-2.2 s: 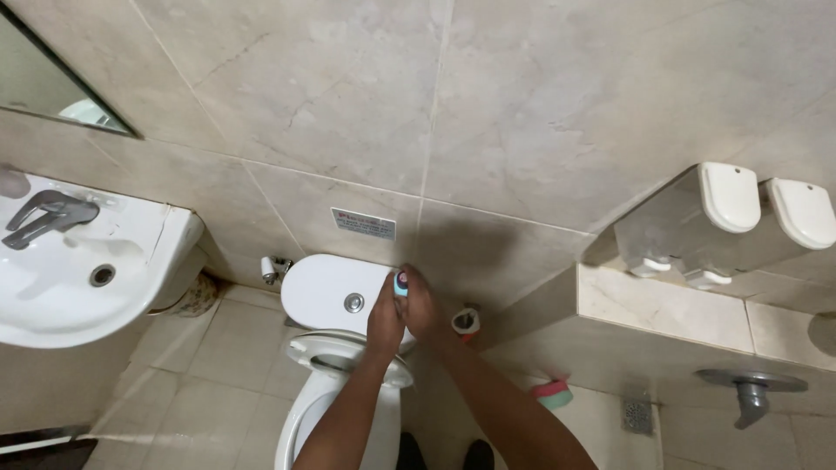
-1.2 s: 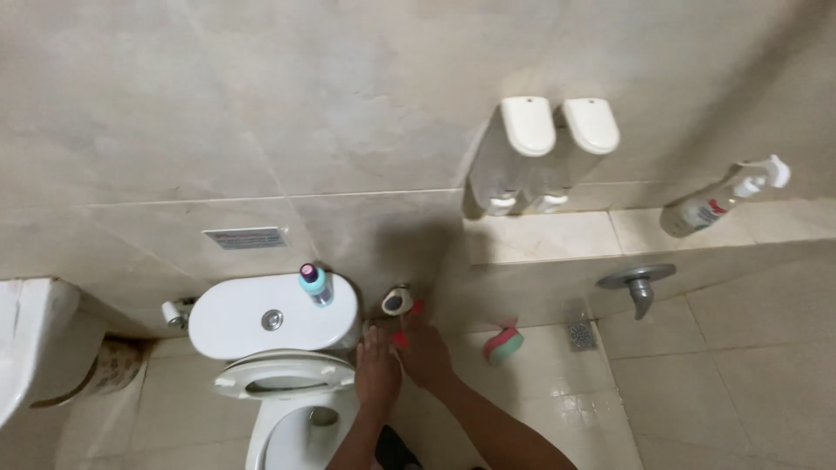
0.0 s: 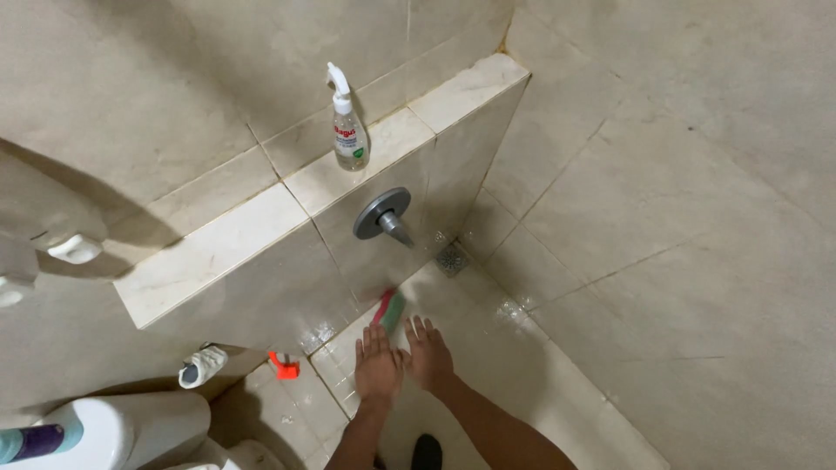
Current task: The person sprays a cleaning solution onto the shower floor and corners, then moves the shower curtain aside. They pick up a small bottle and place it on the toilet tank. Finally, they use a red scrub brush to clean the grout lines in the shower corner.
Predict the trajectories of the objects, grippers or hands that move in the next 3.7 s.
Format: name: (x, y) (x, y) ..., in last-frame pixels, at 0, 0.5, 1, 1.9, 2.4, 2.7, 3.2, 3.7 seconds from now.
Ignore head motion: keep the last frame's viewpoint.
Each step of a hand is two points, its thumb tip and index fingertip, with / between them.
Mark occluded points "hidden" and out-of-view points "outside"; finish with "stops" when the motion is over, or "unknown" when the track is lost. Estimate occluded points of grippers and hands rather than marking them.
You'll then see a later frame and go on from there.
red scrub brush: (282, 366) (282, 366) (282, 366) (282, 366) (282, 366) (282, 366) (282, 366) (269, 298)
left hand: (395, 350)/(377, 326) (400, 350)/(385, 325) (407, 351)/(395, 328) (284, 447)/(255, 436) (265, 440)/(240, 431) (270, 396)/(247, 382) (262, 334)/(240, 328) (262, 332)/(239, 329)
right hand: (402, 350)/(408, 319) (408, 339)/(418, 310) (410, 345)/(421, 315) (285, 448)/(274, 417) (256, 438)/(247, 413) (252, 386)/(245, 373) (248, 311)/(242, 302) (250, 310)/(248, 301)

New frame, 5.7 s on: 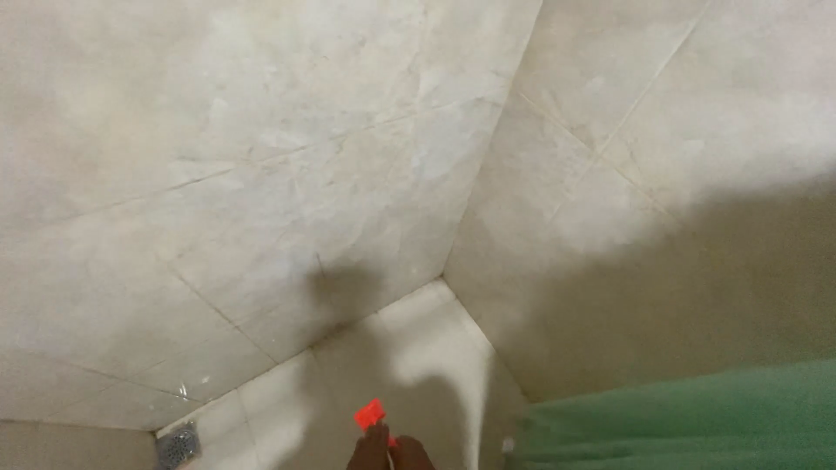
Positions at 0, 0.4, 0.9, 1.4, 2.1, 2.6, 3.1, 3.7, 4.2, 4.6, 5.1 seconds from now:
red scrub brush: (376, 422) (403, 375) (419, 345) (421, 328) (416, 304) (414, 306) (419, 306) (421, 306) (419, 303) stops
left hand: (390, 440)/(388, 412) (401, 426)/(406, 399) (405, 411)/(414, 385) (418, 390)/(425, 371) (413, 327)/(418, 312) (410, 324)/(416, 311) (414, 327)/(420, 312) (417, 324)/(422, 310) (416, 322)/(419, 304) stops
right hand: (388, 463)/(391, 465) (409, 411)/(411, 413) (413, 396)/(414, 396) (421, 389)/(421, 374) (416, 324)/(417, 313) (413, 321)/(411, 314) (417, 322)/(413, 314) (418, 317)/(415, 311) (415, 324)/(417, 302) stops

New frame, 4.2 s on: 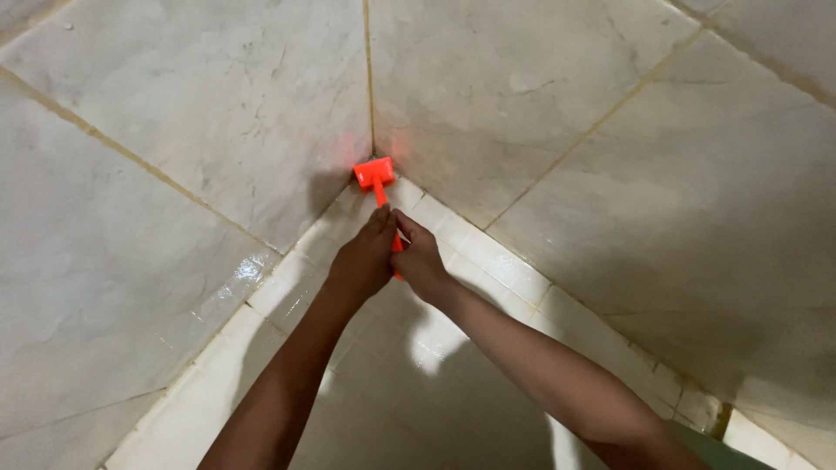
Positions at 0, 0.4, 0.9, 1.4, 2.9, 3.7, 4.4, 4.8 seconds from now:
red scrub brush: (380, 195) (378, 192) (368, 195) (363, 195) (377, 195) (382, 205) stops
left hand: (392, 252)/(392, 210) (396, 254)/(394, 212) (395, 254)/(388, 208) (393, 257)/(385, 211) (406, 293)/(392, 217) (409, 305)/(391, 224) stops
right hand: (389, 254)/(386, 208) (387, 240)/(385, 210) (389, 241)/(379, 208) (390, 248)/(377, 211) (388, 249)/(384, 219) (389, 259)/(386, 224) stops

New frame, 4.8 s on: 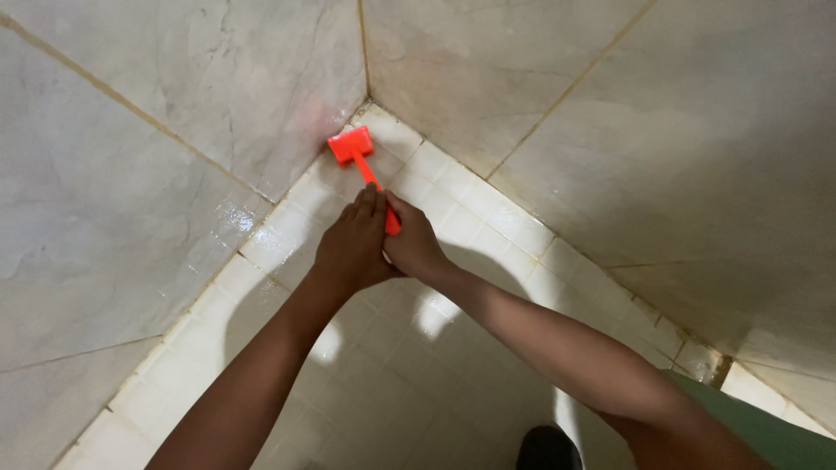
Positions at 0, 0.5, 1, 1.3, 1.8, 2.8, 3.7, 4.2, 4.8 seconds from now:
red scrub brush: (364, 170) (362, 170) (354, 169) (353, 172) (351, 175) (352, 177) (353, 179) (348, 177) (341, 183)
left hand: (409, 273)/(380, 191) (413, 270)/(378, 189) (408, 274)/(376, 193) (406, 280)/(374, 195) (401, 280)/(374, 200) (367, 223)/(373, 195) (372, 215)/(369, 192) (370, 220)/(369, 193) (366, 221)/(363, 200)
right hand: (381, 229)/(381, 188) (385, 231)/(378, 187) (378, 231)/(369, 194) (375, 236)/(368, 195) (376, 238)/(368, 198) (392, 252)/(378, 202) (396, 274)/(379, 219) (393, 272)/(373, 224) (391, 270)/(364, 226)

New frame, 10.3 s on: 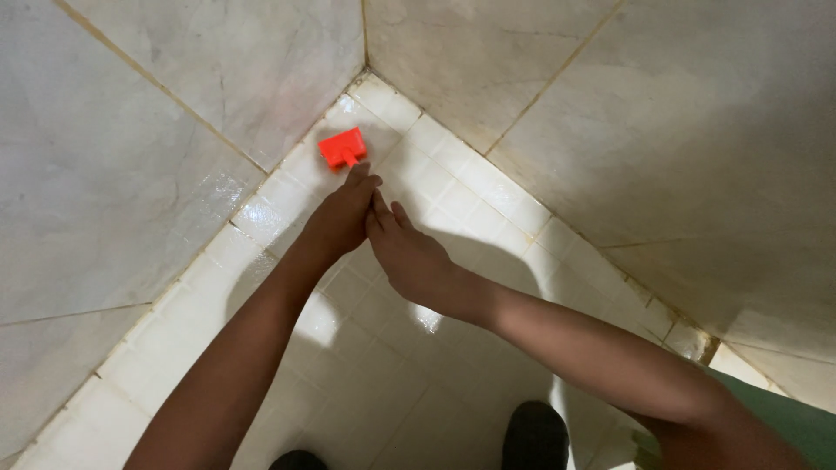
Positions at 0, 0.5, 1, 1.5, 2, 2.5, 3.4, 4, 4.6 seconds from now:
left hand: (372, 203)/(378, 179) (370, 205)/(376, 181) (369, 205)/(375, 179) (367, 199)/(371, 169) (366, 199)/(369, 169) (363, 198)/(366, 167) (365, 207)/(368, 173) (363, 208)/(366, 175) (375, 208)/(380, 176)

